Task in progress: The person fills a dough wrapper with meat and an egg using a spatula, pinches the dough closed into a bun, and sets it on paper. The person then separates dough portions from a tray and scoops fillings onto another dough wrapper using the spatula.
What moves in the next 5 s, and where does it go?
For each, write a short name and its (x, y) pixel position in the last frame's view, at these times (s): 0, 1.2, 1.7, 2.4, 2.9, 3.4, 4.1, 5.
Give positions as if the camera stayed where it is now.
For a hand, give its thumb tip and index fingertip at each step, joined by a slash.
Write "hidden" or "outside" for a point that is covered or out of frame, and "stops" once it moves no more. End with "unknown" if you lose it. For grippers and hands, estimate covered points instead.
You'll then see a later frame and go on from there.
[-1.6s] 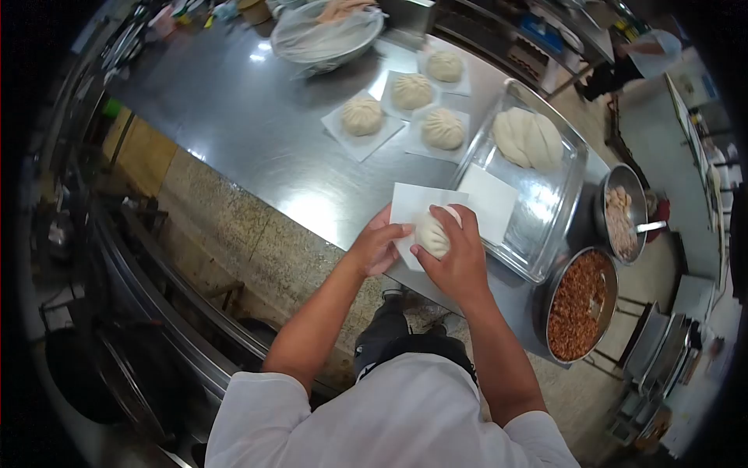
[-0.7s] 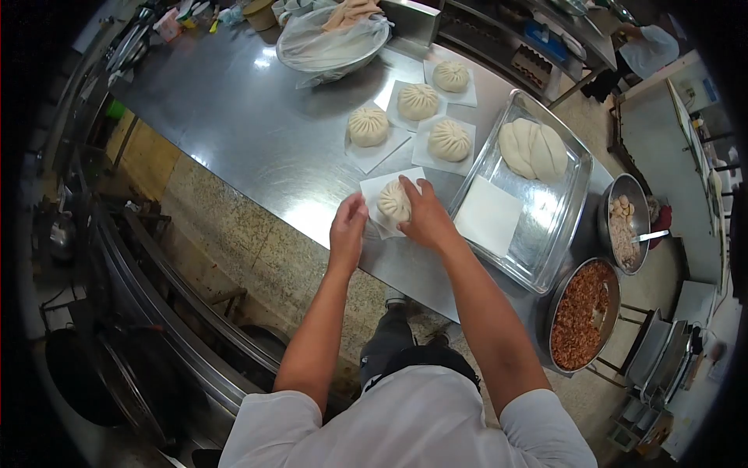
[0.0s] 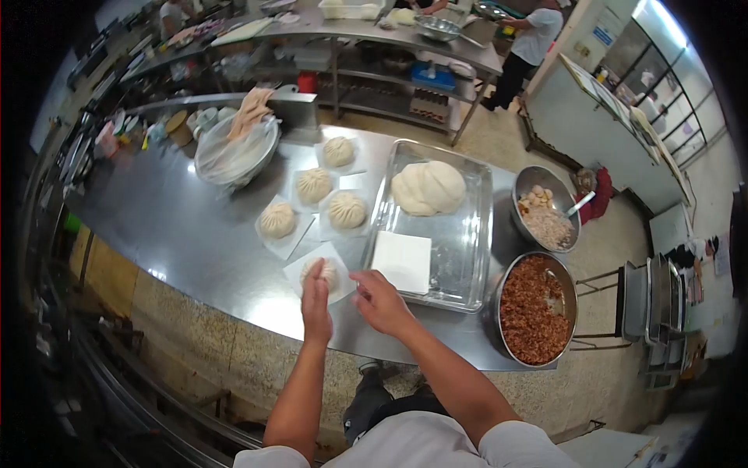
left hand: (321, 280)/(321, 261) (622, 334)/(624, 318) (627, 268)/(629, 252) (623, 211)/(607, 189) (598, 199)/(576, 184) (541, 162)/(515, 163) (479, 178)/(463, 191) (459, 182)/(449, 203)
right hand: (357, 297)/(356, 272) (633, 336)/(630, 332) (642, 272)/(638, 266) (630, 191)/(627, 188) (552, 161)/(544, 161) (439, 168)/(422, 163) (448, 171)/(437, 167) (446, 180)/(432, 184)

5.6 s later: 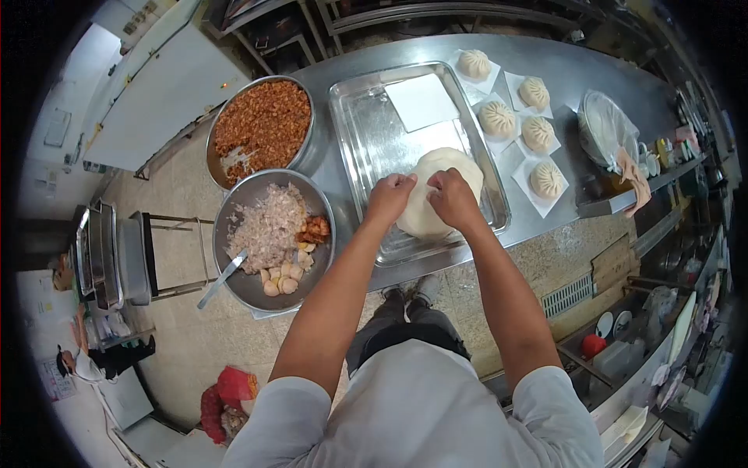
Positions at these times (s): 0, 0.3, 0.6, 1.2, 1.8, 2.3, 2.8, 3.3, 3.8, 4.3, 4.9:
clump of stuck dough wrappers: hidden hidden (439, 187) (416, 192) (390, 217) (405, 139) (405, 138) (399, 142) (404, 141) (408, 143) (401, 147)
left hand: (413, 176)/(409, 182) (421, 182)/(413, 177) (442, 198)/(432, 182) (373, 212)/(388, 209) (345, 215)/(380, 194) (357, 137)/(382, 125) (430, 158)/(417, 139) (395, 153)/(387, 148) (398, 145)/(397, 143) (404, 138)/(400, 137) (392, 141)/(393, 141)
right hand: (431, 197)/(432, 181) (444, 182)/(451, 165) (446, 193)/(454, 180) (414, 221)/(410, 211) (418, 206)/(411, 199) (438, 125)/(421, 111) (420, 133)/(413, 126) (410, 138)/(405, 128) (413, 138)/(410, 130) (416, 137)/(413, 132) (402, 136)/(400, 136)

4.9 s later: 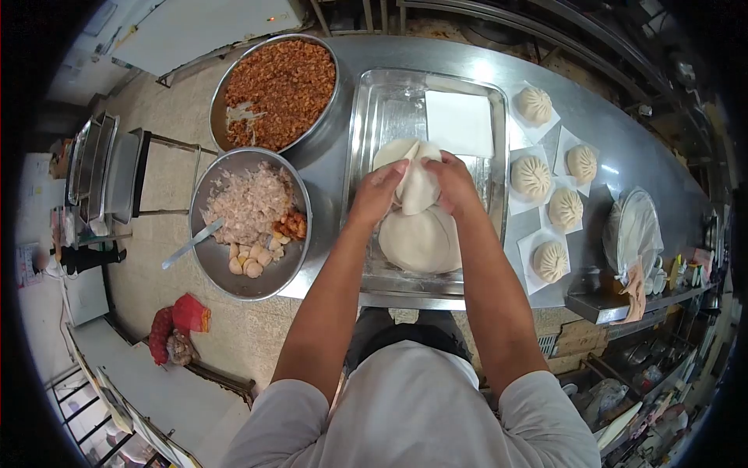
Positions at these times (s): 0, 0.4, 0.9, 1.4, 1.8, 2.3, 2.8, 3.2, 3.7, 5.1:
clump of stuck dough wrappers: (414, 173) (417, 177) (412, 175) (406, 156) (391, 156) (392, 157) (390, 157) (392, 156) (394, 158) (393, 169)
left hand: (405, 167)/(408, 162) (410, 154)/(412, 148) (393, 155)/(403, 159) (387, 152)/(398, 151) (373, 152)/(378, 141) (375, 154)/(382, 150) (385, 160)/(388, 155) (382, 160)/(384, 156) (383, 151)/(390, 145) (357, 155)/(374, 152)
right hand: (420, 162)/(419, 157) (423, 162)/(422, 158) (413, 160)/(415, 154) (410, 161)/(411, 156) (402, 153)/(400, 145) (403, 148)/(407, 148) (400, 146)/(408, 148) (406, 143)/(416, 141) (413, 144)/(420, 144) (420, 148)/(419, 148)

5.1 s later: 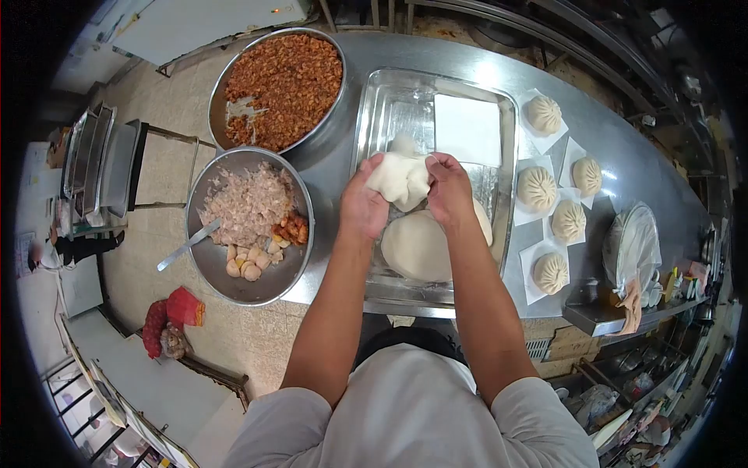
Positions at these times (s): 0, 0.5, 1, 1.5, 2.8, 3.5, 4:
clump of stuck dough wrappers: (400, 177) (402, 157) (406, 167) (411, 172) (406, 178) stops
left hand: (363, 160)/(381, 158) (331, 165)/(374, 144) (354, 167)/(378, 151) (362, 159)/(394, 155) (375, 158)/(395, 157) (388, 236)/(378, 214) (359, 254)/(377, 250)
right hand: (428, 156)/(427, 155) (434, 139)/(432, 135) (422, 162)/(425, 165) (431, 171)/(434, 170) (423, 166)/(423, 168) (441, 256)/(451, 239) (389, 278)/(391, 265)

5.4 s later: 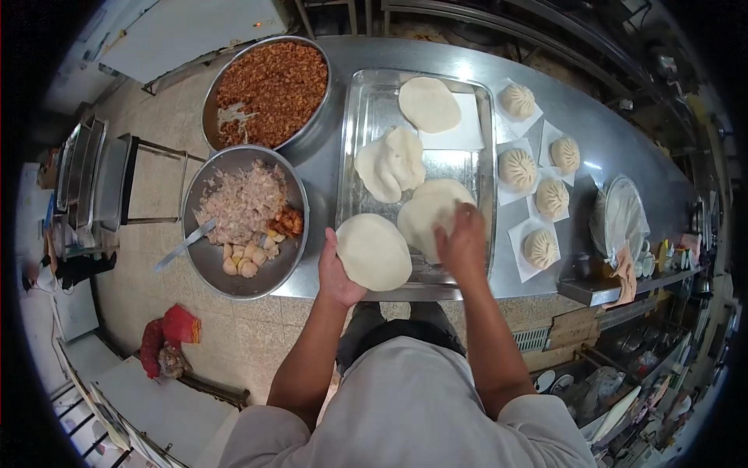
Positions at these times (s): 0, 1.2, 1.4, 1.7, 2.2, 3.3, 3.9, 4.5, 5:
round dough wrapper: (373, 252) (365, 233) stops
round dough wrapper: hidden (435, 212) (436, 220) (433, 224) (419, 222) (398, 250) (402, 247) (397, 241) (398, 238)
round dough wrapper: hidden hidden hidden hidden hidden (443, 239) (438, 250) (428, 249) (437, 248)
left hand: (327, 229)/(369, 222) (397, 237)/(409, 237) (385, 231)/(405, 237) (402, 224)/(416, 231) (388, 232)/(411, 237) (400, 256)/(401, 235) (409, 233)/(410, 232) (398, 226)/(406, 227) (395, 227)/(402, 223)
right hand: (439, 225)/(457, 202) (436, 237)/(435, 231) (408, 266)/(408, 249) (441, 228)/(448, 210) (418, 245)/(421, 233) (449, 246)/(453, 232) (430, 262)/(437, 239) (417, 248)/(430, 232) (419, 249)/(434, 232)

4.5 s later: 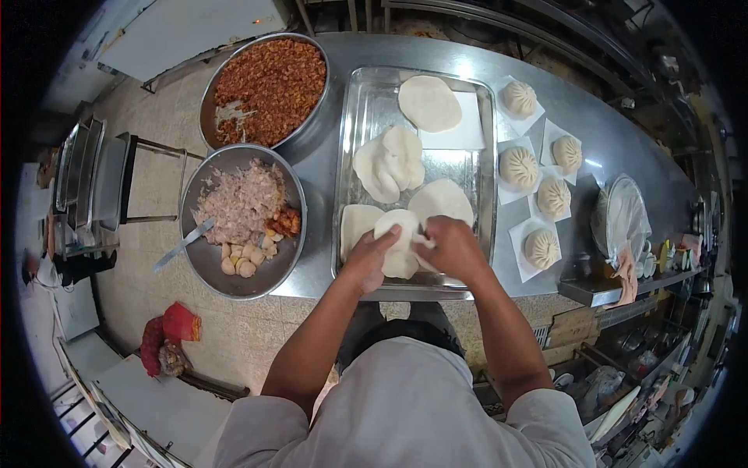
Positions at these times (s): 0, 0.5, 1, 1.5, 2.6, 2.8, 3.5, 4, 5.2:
clump of stuck dough wrappers: (389, 163) (389, 163) (389, 163) (389, 163) (414, 197) (419, 181) (206, 419) (212, 421) outside
round dough wrapper: (396, 241) (397, 238) (314, 241) (426, 266) (395, 302) (386, 312) hidden hidden hidden
round dough wrapper: (428, 249) (437, 248) (477, 192) (447, 155) (447, 155) hidden hidden hidden hidden
left hand: (397, 226)/(405, 227) (394, 227)/(401, 222) (295, 227)/(341, 204) (425, 237)/(425, 215) (455, 285)/(447, 246) (309, 322)/(317, 259) (206, 460)/(182, 433) (209, 457)/(199, 436) outside
right hand: (416, 249)/(429, 232) (418, 249)/(433, 232) (488, 161)/(483, 159) (470, 230)/(427, 225) (452, 183)/(414, 181) (431, 211)/(411, 183) (167, 419)/(168, 410) (181, 423)/(198, 428) outside

